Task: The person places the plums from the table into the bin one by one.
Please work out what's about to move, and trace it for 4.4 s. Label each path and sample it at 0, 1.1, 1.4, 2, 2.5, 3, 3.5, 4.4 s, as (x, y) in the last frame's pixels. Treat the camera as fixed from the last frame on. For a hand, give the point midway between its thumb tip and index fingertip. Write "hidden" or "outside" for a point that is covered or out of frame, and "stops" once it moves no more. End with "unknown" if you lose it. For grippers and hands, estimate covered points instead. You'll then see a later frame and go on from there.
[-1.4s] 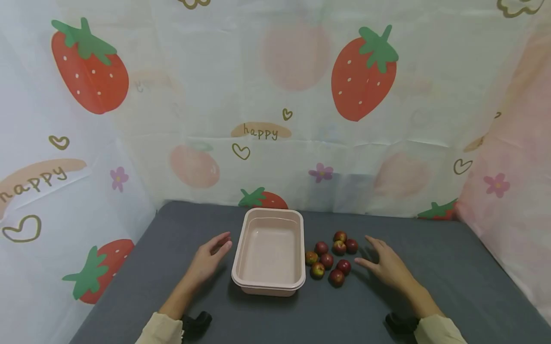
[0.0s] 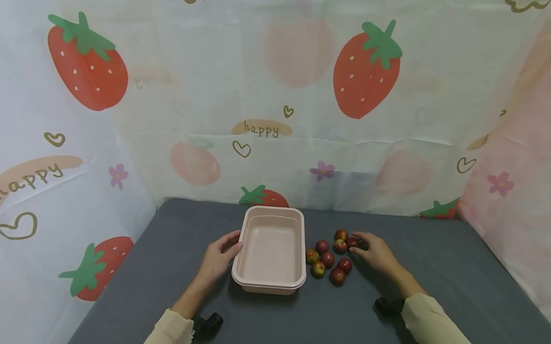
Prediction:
red plum: (352, 244) (352, 231) (351, 220) (334, 213) (314, 209) (295, 212) (282, 217) (281, 222)
right hand: (342, 236) (343, 226) (342, 216) (325, 210) (306, 207) (288, 210) (277, 214) (274, 219)

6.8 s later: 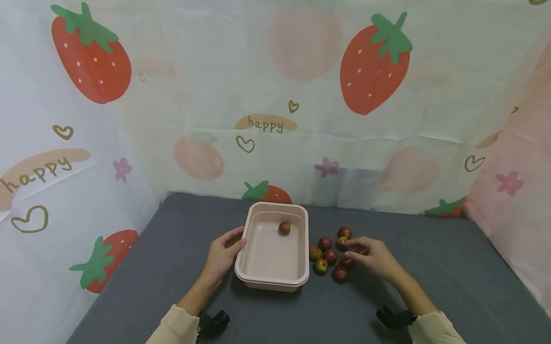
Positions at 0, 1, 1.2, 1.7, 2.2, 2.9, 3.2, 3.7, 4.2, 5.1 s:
red plum: (346, 264) (346, 263) (345, 262) (346, 262) (346, 261) (357, 246) (353, 239) (343, 230) (331, 222) (303, 219)
right hand: (337, 244) (337, 253) (336, 253) (337, 253) (337, 252) (348, 239) (345, 232) (334, 224) (323, 217) (298, 213)

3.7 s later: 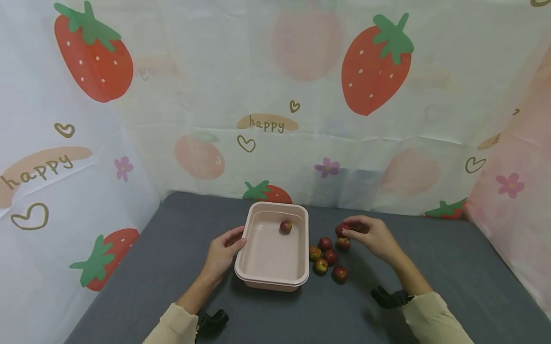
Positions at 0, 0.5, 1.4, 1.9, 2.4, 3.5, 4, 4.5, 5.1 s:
red plum: (343, 230) (331, 223) (303, 219) (291, 220) (285, 221) (280, 223) (278, 223) (279, 233) (279, 233)
right hand: (334, 224) (323, 217) (298, 213) (287, 214) (279, 215) (273, 217) (272, 220) (273, 216) (308, 208)

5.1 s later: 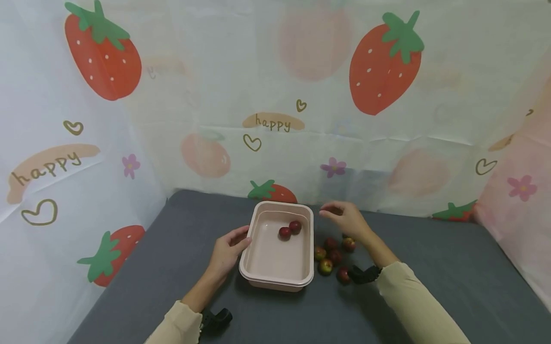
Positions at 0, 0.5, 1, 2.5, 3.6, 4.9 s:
red-orange plum: (351, 234) (351, 234) (349, 234) (349, 233) (349, 227) (339, 215)
right hand: (313, 208) (339, 215) (341, 224) (341, 226) (341, 219) (331, 208)

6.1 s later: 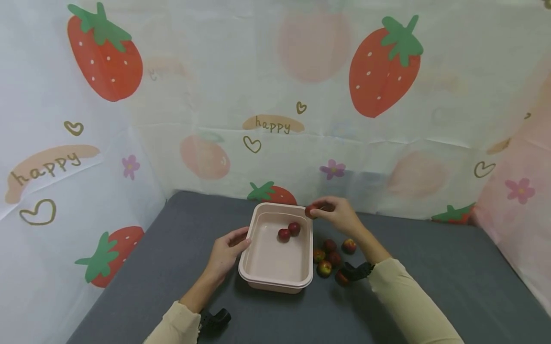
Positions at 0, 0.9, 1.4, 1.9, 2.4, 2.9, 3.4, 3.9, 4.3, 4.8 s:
red-orange plum: (311, 211) (289, 209) (277, 212) (269, 219) (269, 222) (296, 266) stops
right hand: (305, 206) (283, 205) (271, 207) (264, 214) (263, 216) (264, 206) (276, 203) (303, 218) (321, 231) (332, 249)

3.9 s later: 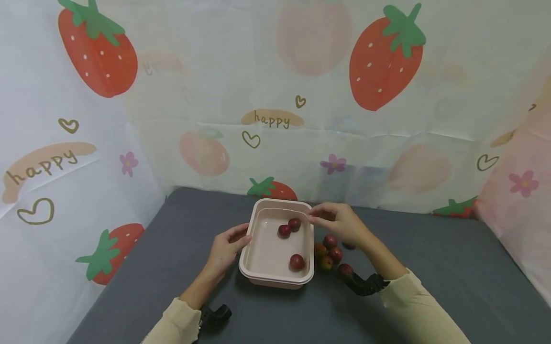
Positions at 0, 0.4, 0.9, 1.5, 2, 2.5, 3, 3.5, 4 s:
red plum: (345, 271) (345, 271) (345, 271) (345, 271) (344, 272) (344, 273) (345, 271) (346, 266) (342, 257)
right hand: (303, 214) (321, 227) (333, 245) (335, 261) (334, 263) (335, 264) (334, 264) (336, 259) (334, 250)

